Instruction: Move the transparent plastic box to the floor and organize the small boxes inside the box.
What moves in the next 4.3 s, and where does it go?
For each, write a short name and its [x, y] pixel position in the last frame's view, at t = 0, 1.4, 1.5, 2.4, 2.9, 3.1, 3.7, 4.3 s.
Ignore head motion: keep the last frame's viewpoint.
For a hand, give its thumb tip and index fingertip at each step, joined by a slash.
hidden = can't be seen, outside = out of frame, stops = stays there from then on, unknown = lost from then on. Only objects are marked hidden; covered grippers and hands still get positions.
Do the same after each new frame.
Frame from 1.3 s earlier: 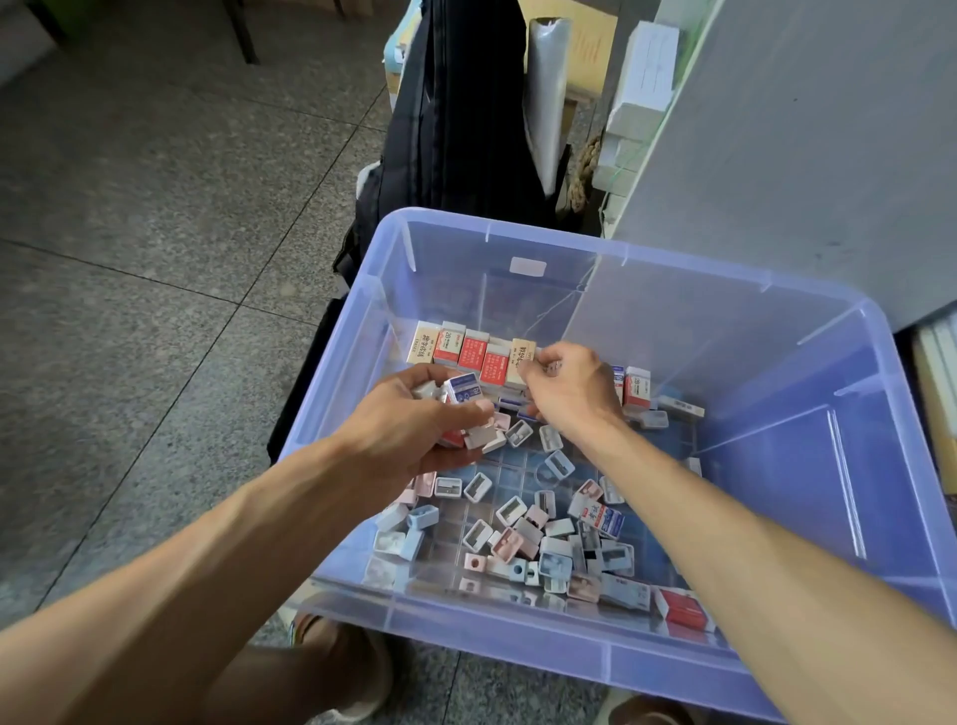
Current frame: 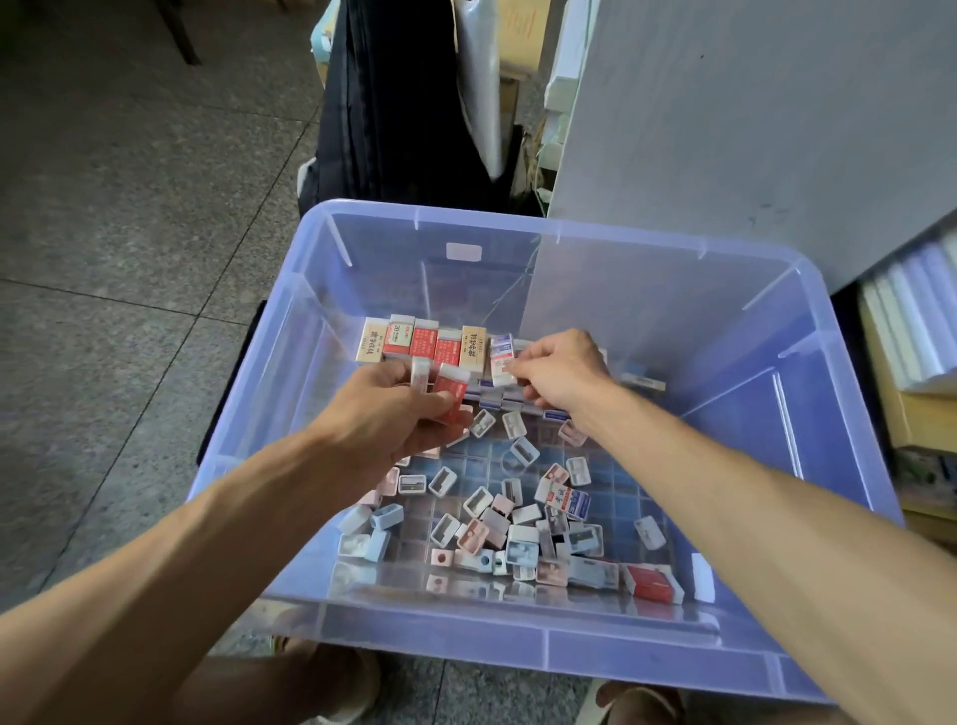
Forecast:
red-sleeved eraser: [450, 392] [523, 359] stops
white eraser with small print: [420, 374] [482, 381] [490, 373] [696, 313] [693, 319] [690, 322] [679, 324] [654, 326]
red-sleeved eraser: hidden hidden hidden hidden hidden hidden [530, 556] [489, 502]
left hand: [451, 402]/[462, 388] [483, 410]/[477, 390] [496, 400]/[489, 379] [675, 590]/[631, 565] [613, 579]/[641, 547] [580, 584]/[625, 532] [520, 579]/[581, 553] [485, 510]/[529, 504]
right hand: [508, 363]/[510, 366] [529, 338]/[527, 349] [502, 346]/[504, 367] [684, 295]/[678, 311] [676, 297]/[672, 318] [675, 297]/[673, 319] [667, 300]/[664, 318] [640, 301]/[646, 317]

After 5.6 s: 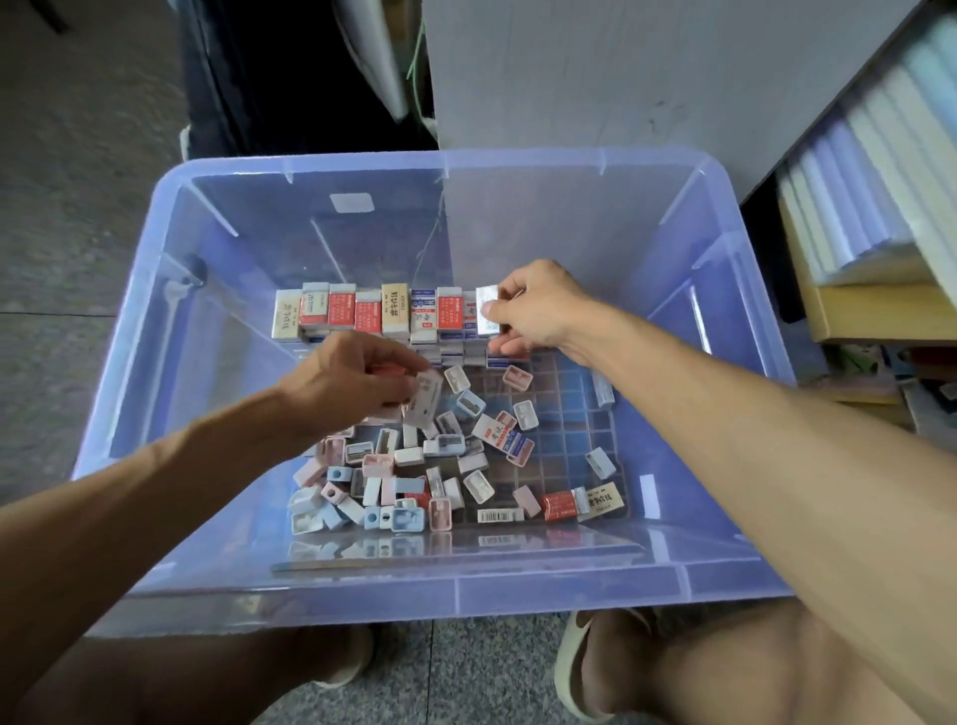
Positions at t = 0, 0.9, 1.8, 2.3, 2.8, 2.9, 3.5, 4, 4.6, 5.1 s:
white eraser with small print: [425, 398] [429, 329] [495, 309] hidden hidden hidden hidden [498, 310] stops
red-sleeved eraser: [389, 371] [396, 353] [417, 345] [423, 341] [419, 300] stops
beige eraser with black lettering: [603, 499] [603, 499] [603, 499] [603, 499] [603, 499] [603, 499] [603, 499] [603, 499] [601, 513] [607, 521]
blue and white eraser: [504, 438] [504, 438] [504, 438] [504, 438] [504, 438] [504, 438] [504, 438] [511, 447] [481, 478] [449, 492]
left hand: [411, 386]/[430, 371] [410, 333]/[417, 330] [412, 345]/[415, 327] [418, 336]/[409, 327] [407, 374]/[393, 377] [411, 383]/[398, 388] [415, 384]/[411, 399] [498, 441]/[517, 422] [467, 476]/[473, 469] [444, 485]/[451, 480]
right hand: [486, 308]/[490, 311] [428, 345]/[434, 360] [489, 304]/[502, 306] [459, 308]/[461, 314] [414, 296]/[422, 315] [420, 289]/[432, 312] [439, 307]/[437, 297] [595, 455]/[570, 448] [610, 512]/[594, 505] [556, 502]/[576, 504]

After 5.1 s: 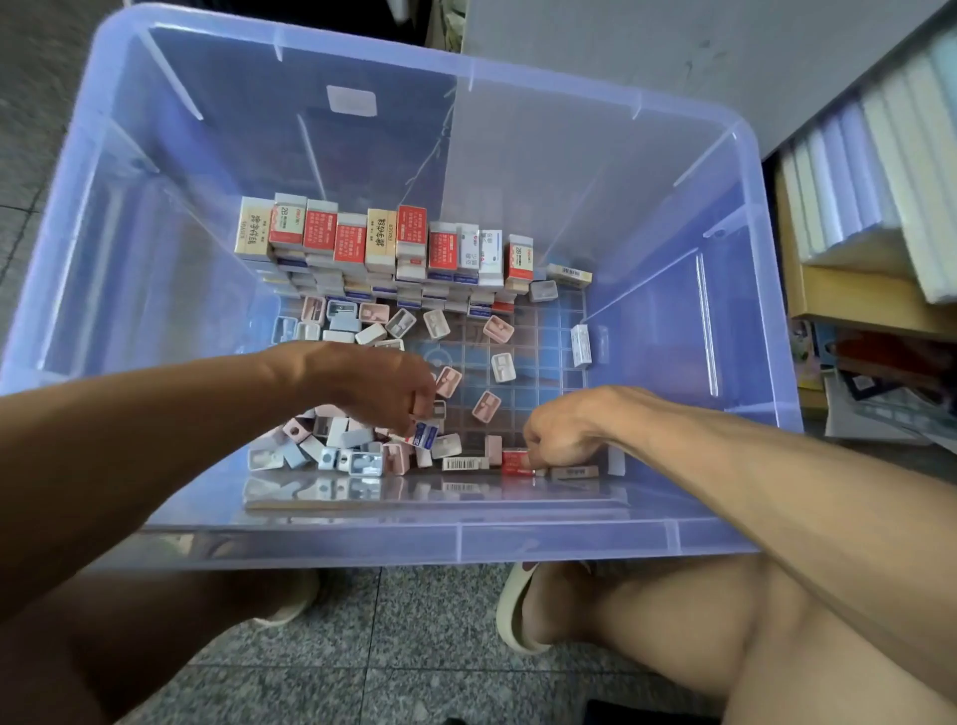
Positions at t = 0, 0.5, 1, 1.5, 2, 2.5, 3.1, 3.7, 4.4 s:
red-sleeved eraser: [516, 462] [505, 458] [495, 405] [438, 399] [387, 277] [260, 204] [249, 217] stops
beige eraser with black lettering: [574, 472] [570, 468] [525, 420] [478, 369] [427, 314] [371, 280] [299, 234] [295, 224] [285, 212]
blue and white eraser: [423, 435] [399, 423] [405, 431] [393, 383] [299, 353] [281, 327] [279, 319] [279, 314] [263, 294]
red-sleeved eraser: [385, 437] [385, 437] [381, 437] [373, 401] [288, 377] [272, 360] [272, 358] [274, 351] [267, 330]
left hand: [419, 427]/[426, 423] [394, 412]/[401, 407] [390, 440]/[411, 421] [373, 397]/[383, 382] [294, 378]/[294, 370] [294, 360]/[287, 351] [299, 350]/[290, 342] [304, 346]/[297, 333] [278, 330]/[287, 310]
right hand: [528, 453]/[544, 456] [522, 456]/[548, 459] [514, 410]/[533, 423] [451, 402]/[475, 417] [412, 296]/[409, 319] [279, 213]/[297, 237] [292, 214]/[264, 228] [306, 198]/[315, 197] [333, 251]/[324, 270]

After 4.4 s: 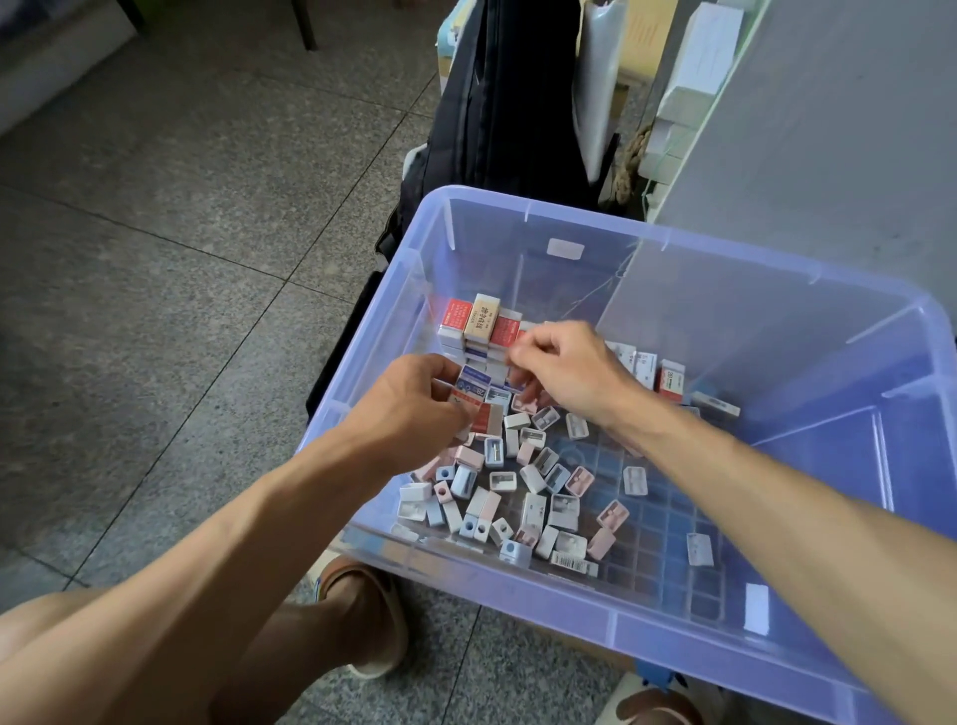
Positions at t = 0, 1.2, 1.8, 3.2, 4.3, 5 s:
blue and white eraser: [473, 383] [511, 316] [508, 324] stops
red-sleeved eraser: [471, 411] [587, 360] [632, 348] [684, 348] [694, 350] [649, 354]
cream and red eraser with barcode: [574, 564] [574, 564] [574, 564] [574, 564] [607, 570] [595, 505]
left hand: [469, 409]/[480, 396] [515, 324]/[502, 308] [580, 453]/[588, 432] [588, 557]/[594, 543] [618, 562]/[636, 562] [602, 520]/[606, 524]
right hand: [517, 354]/[507, 368] [589, 360]/[589, 361] [636, 346]/[632, 354] [691, 349]/[684, 353] [701, 351]/[696, 356] [655, 361]/[655, 364]

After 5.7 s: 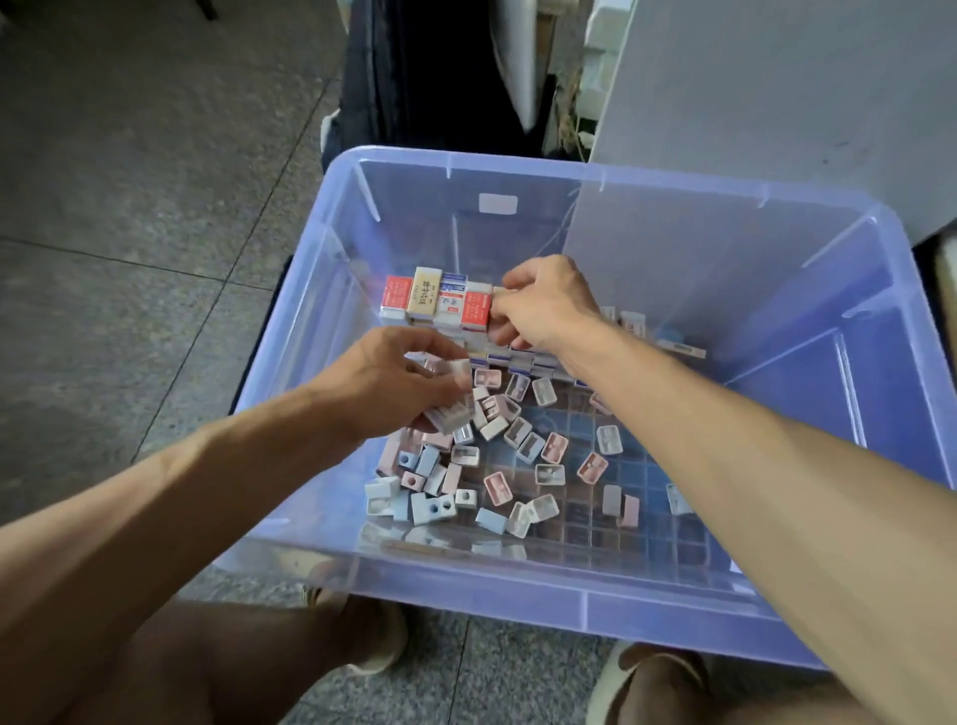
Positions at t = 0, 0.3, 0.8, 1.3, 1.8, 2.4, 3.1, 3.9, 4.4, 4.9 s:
cream and red eraser with barcode: [456, 380] [470, 351] [518, 299] [504, 301] stops
white-sleeved eraser: [447, 414] [452, 381] [464, 378] [460, 377] [493, 343] [560, 337] [596, 295] [692, 251] [886, 267] [901, 282]
beige eraser with black lettering: [682, 348] [682, 348] [682, 348] [682, 348] [682, 348] [682, 348] [682, 348] [682, 348] [682, 348] [680, 371]
left hand: [472, 379]/[469, 367] [468, 347]/[459, 345] [461, 367]/[457, 360] [454, 377]/[453, 359] [488, 348]/[479, 325] [427, 487]/[432, 432] [460, 457]/[485, 384] [563, 446]/[561, 414] [695, 426]/[720, 372] [711, 469]/[711, 395]
right hand: [503, 304]/[499, 288] [504, 361]/[507, 367] [527, 306]/[531, 323] [516, 315]/[506, 297] [499, 343]/[501, 355] [570, 320]/[571, 330] [612, 280]/[612, 289] [722, 224]/[714, 247] [931, 249]/[911, 274] [942, 266]/[917, 283]

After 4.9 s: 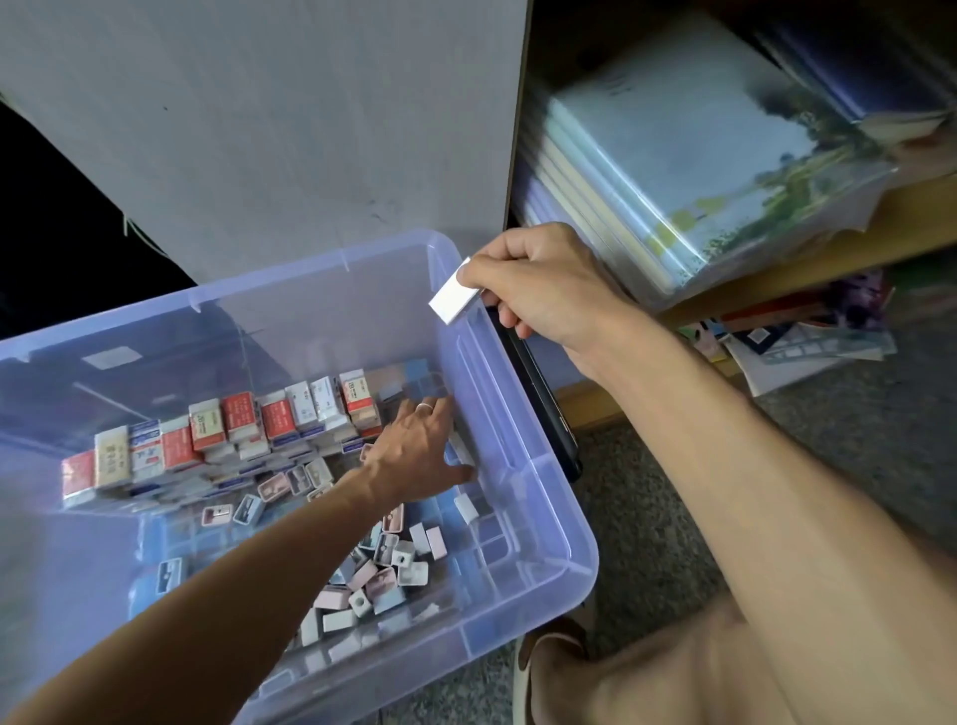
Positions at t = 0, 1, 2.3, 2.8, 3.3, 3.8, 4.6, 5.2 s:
white-sleeved eraser: [455, 293] [329, 298] hidden [261, 412] stops
beige eraser with black lettering: [414, 401] [402, 467] [156, 482] [284, 384] [298, 398] [292, 402] stops
white eraser with small print: [459, 445] [420, 472] [109, 500] [106, 484] [96, 481] [127, 471] [324, 371] [318, 394]
left hand: [478, 468]/[457, 404] [424, 498]/[429, 455] [126, 491]/[168, 463] [109, 453]/[139, 457] [100, 465]/[95, 469] [112, 454]/[120, 462] [254, 526]/[254, 512] [245, 577]/[237, 510]
right hand: [466, 274]/[468, 289] [336, 275]/[340, 284] [202, 433]/[202, 438] [283, 377]/[299, 399] [296, 401]/[310, 395] [299, 393]/[297, 393] [334, 369]/[337, 384] [330, 425]/[322, 401]

